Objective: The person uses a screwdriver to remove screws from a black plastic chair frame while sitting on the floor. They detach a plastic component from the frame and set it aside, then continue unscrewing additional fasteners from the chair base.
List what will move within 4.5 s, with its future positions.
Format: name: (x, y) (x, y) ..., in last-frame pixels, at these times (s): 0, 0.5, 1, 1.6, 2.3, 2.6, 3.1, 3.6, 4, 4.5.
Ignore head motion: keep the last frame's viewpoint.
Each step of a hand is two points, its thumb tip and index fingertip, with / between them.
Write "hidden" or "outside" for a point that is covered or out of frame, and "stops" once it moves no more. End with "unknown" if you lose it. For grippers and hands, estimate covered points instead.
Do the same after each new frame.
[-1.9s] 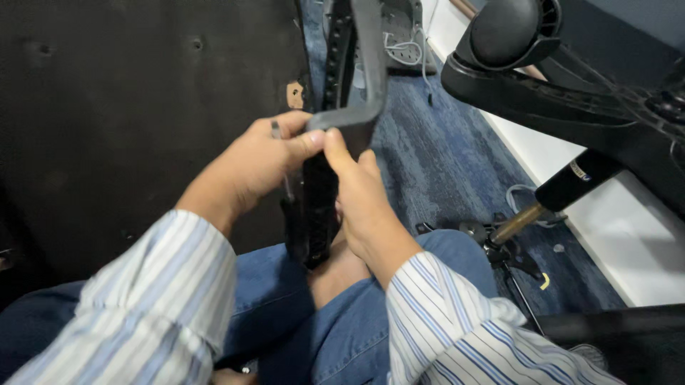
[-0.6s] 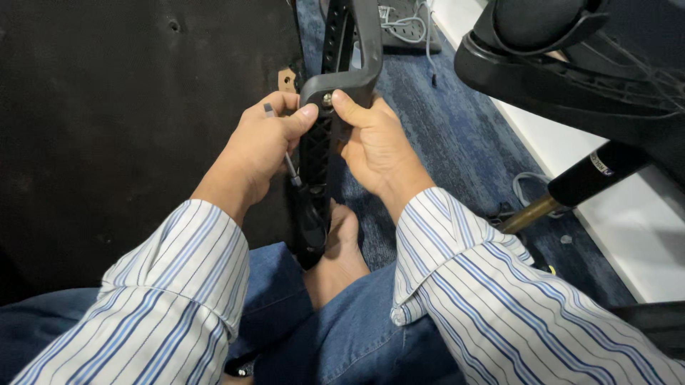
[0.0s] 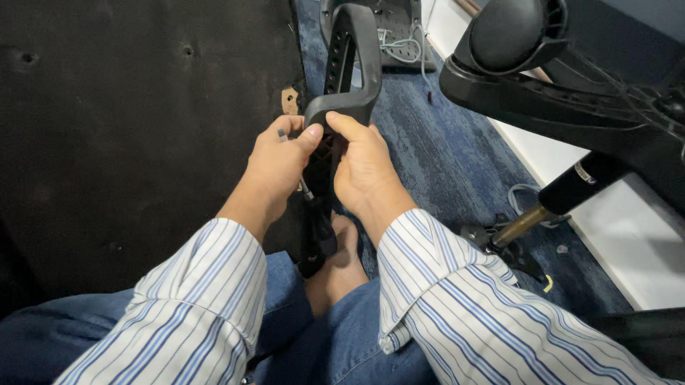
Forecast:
black plastic armrest: (332, 133) (332, 115) (342, 126) (342, 129) (344, 123) (340, 125) (330, 125) (294, 111) (308, 123) (308, 123)
black-handled screwdriver: (307, 195) (301, 192) (312, 208) (308, 217) (310, 213) (307, 214) (299, 189) (268, 164) (311, 235) (309, 276)
small metal screw: hidden hidden hidden (347, 150) (346, 141) (346, 137) (357, 174) (354, 180) (355, 210) (339, 249)
left hand: (320, 124)/(319, 127) (317, 129)/(312, 130) (339, 143)/(329, 137) (337, 149)/(327, 145) (335, 149)/(326, 140) (332, 149)/(322, 136) (314, 124)/(302, 115) (274, 97)/(258, 96) (329, 162)/(331, 169) (336, 211)/(351, 215)
right hand: (332, 112)/(330, 107) (329, 112)/(332, 129) (356, 125)/(356, 137) (353, 134)/(356, 146) (350, 138)/(358, 131) (353, 132)/(353, 125) (359, 178)/(358, 177) (355, 185)/(354, 184) (359, 185)/(344, 188) (349, 215)/(331, 214)

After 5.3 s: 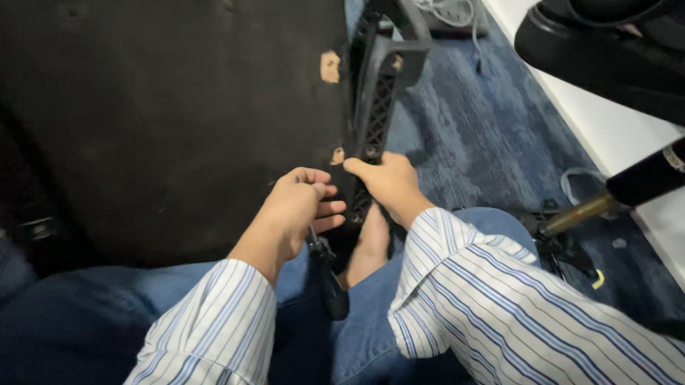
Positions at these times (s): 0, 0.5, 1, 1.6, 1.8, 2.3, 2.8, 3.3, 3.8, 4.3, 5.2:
black plastic armrest: (377, 112) (426, 138) (437, 147) stops
black-handled screwdriver: (318, 248) (319, 250) (329, 245) (300, 265) (267, 268) (234, 240) (288, 173) (350, 137) (358, 154) (288, 282) (276, 302)
black chair seat: (187, 118) (187, 118) (187, 118) (187, 118) (187, 118) (187, 118) (187, 118) (178, 137) (258, 137) (292, 132) (303, 142)
small metal screw: hidden hidden (467, 192) (475, 219) (434, 240) hidden hidden hidden hidden hidden hidden
left hand: (322, 186)/(331, 178) (324, 191)/(332, 188) (335, 191)/(343, 178) (329, 199)/(338, 190) (291, 201)/(295, 191) (224, 179)/(237, 169) (132, 131)/(102, 131) (37, 207)/(27, 222) (155, 222)/(142, 202) (223, 254)/(226, 246) (244, 276)/(232, 270)
right hand: (350, 162)/(363, 164) (409, 149)/(412, 155) (463, 179)/(460, 164) (487, 230)/(478, 219) (430, 224)/(423, 219) (407, 194)/(404, 187) (283, 199)/(291, 194) (332, 139)/(340, 139) (341, 165)/(342, 161) (292, 299)/(287, 279) (283, 310)/(273, 307)

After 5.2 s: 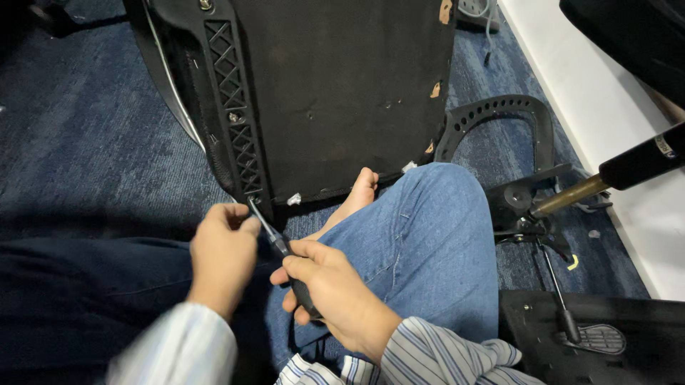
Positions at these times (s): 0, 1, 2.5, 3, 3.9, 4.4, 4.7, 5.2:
black-handled screwdriver: (283, 251) (292, 239) (297, 230) (293, 226) (295, 232) (283, 231) (293, 236) (292, 235)
small metal screw: (252, 200) (262, 200) (264, 195) stops
left hand: (252, 222)/(240, 215) (252, 221)/(264, 211) (260, 223)/(268, 202) (261, 225)/(264, 202) (284, 211)/(290, 233) (282, 210)/(294, 230) (280, 208)/(292, 227) (278, 208)/(289, 224)
right hand: (288, 259)/(278, 255) (296, 249)/(284, 245) (302, 245)/(302, 222) (300, 258)/(297, 232) (299, 227)/(296, 236) (290, 258)/(289, 223) (301, 241)/(283, 236) (293, 236)/(280, 234)

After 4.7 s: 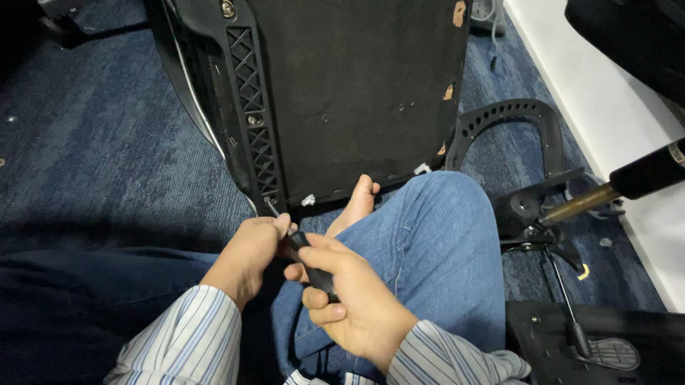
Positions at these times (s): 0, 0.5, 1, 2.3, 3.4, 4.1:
left hand: (286, 215)/(298, 234) (285, 214)/(295, 231) (288, 212)/(296, 224) (282, 211)/(298, 218) stops
right hand: (308, 251)/(290, 244) (300, 246)/(287, 242) (300, 260)/(293, 238) (298, 257)/(303, 236) (297, 263)/(296, 223) (311, 245)/(302, 246)

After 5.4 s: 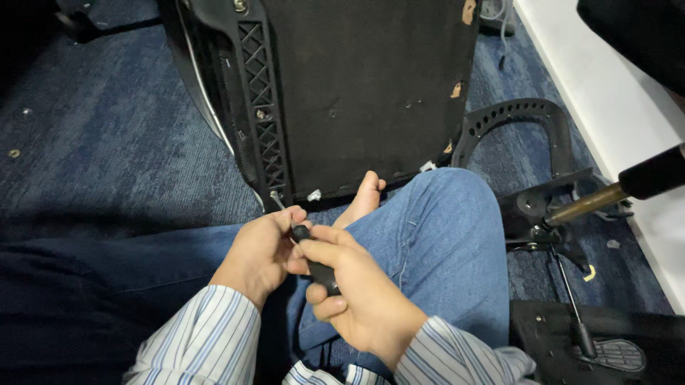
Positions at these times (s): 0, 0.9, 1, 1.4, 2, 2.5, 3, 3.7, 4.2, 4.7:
left hand: (292, 209)/(301, 215) (292, 205)/(302, 214) (291, 207)/(302, 216) (292, 210)/(303, 213) (301, 210)/(307, 220) (296, 207)/(306, 219) (293, 213)/(305, 216) (297, 208)/(308, 219) (297, 217)/(307, 228) (297, 215)/(304, 225)
right hand: (307, 247)/(305, 235) (316, 234)/(303, 226) (310, 256)/(310, 230) (319, 247)/(311, 239) (302, 265)/(292, 219) (291, 260)/(299, 221) (310, 251)/(309, 236) (296, 245)/(301, 220) (293, 252)/(301, 227) (294, 257)/(309, 226)

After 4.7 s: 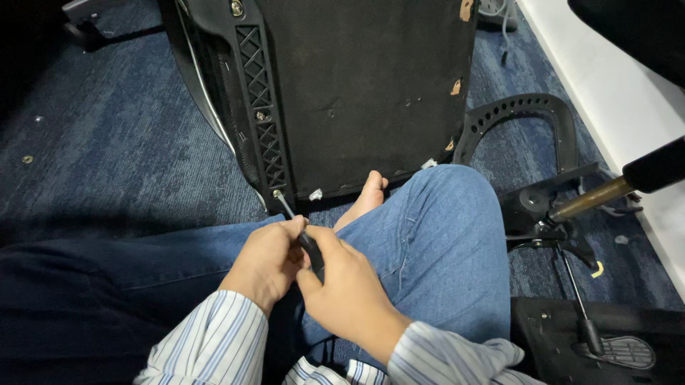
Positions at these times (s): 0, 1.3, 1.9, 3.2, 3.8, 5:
black-handled screwdriver: (305, 240) (304, 253) (250, 254) (282, 236) (405, 215) (314, 177)
small metal screw: (277, 194) (276, 196) hidden (321, 200) hidden hidden
left hand: (302, 215)/(308, 224) (295, 222)/(302, 229) (247, 223)/(253, 220) (315, 200)/(313, 204) (434, 180)/(439, 170) (300, 149)/(312, 155)
right hand: (298, 255)/(312, 224) (317, 230)/(312, 233) (276, 242)/(279, 237) (323, 177)/(293, 193) (465, 211)/(462, 217) (321, 198)/(319, 178)

